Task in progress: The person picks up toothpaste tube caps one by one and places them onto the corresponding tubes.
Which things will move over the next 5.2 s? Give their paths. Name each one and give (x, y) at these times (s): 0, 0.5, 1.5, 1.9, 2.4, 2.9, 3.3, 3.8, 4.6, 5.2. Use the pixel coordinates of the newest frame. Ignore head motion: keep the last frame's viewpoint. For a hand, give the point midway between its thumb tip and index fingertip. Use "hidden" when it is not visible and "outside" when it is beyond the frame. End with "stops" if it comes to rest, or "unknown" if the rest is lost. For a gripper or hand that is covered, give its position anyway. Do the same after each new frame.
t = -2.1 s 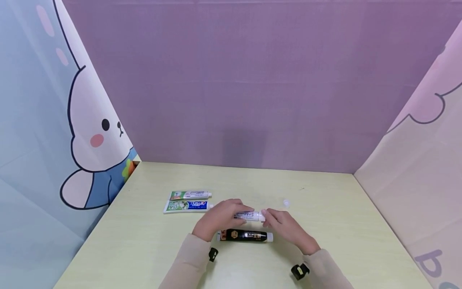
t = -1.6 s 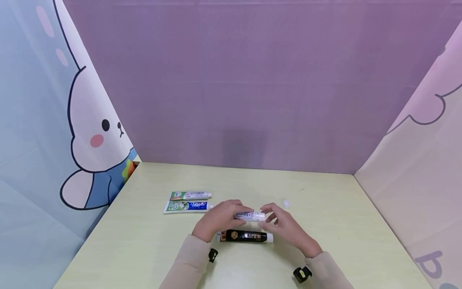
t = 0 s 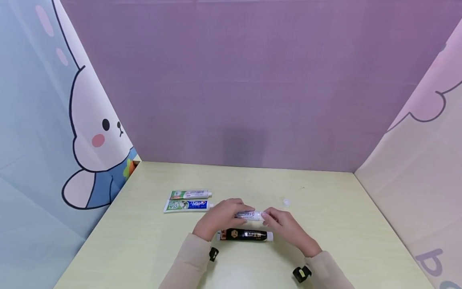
left hand: (249, 217) (249, 216) (238, 217) (230, 216) (229, 217) (231, 219) (232, 221) (232, 221) (224, 211) (205, 206)
right hand: (261, 218) (260, 216) (261, 219) (263, 219) (264, 218) (264, 221) (264, 223) (264, 224) (266, 219) (272, 216)

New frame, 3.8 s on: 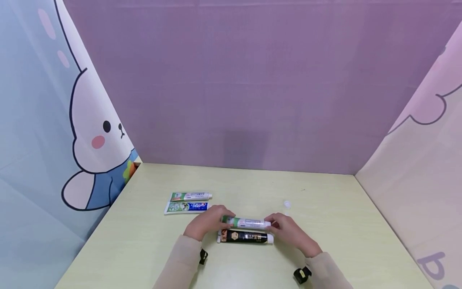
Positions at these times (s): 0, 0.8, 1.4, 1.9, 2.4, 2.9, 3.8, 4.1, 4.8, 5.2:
blue and green Crest toothpaste tube: (188, 208) (188, 208) (188, 208) (199, 207) (197, 206) (199, 203) (215, 203) (222, 205) (228, 208) (218, 216)
left hand: (232, 223) (224, 213) (205, 207) (198, 209) (198, 206) (200, 203) (215, 206) (219, 208) (223, 209) (222, 212)
right hand: (264, 226) (266, 221) (272, 218) (276, 217) (278, 216) (279, 215) (284, 214) (282, 217) stops

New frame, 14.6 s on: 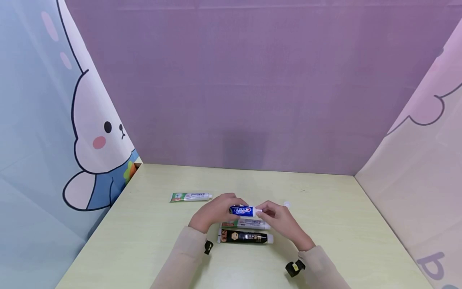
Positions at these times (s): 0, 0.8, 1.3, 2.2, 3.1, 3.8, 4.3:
blue and green Crest toothpaste tube: (238, 210) (242, 207) (246, 207) (245, 206) (245, 210) stops
small white toothpaste cap: (258, 211) (265, 208) (273, 207) (271, 206) (268, 211) stops
left hand: (243, 213) (238, 211) (226, 209) stops
right hand: (255, 213) (262, 210) (270, 209) (269, 208) (266, 213) stops

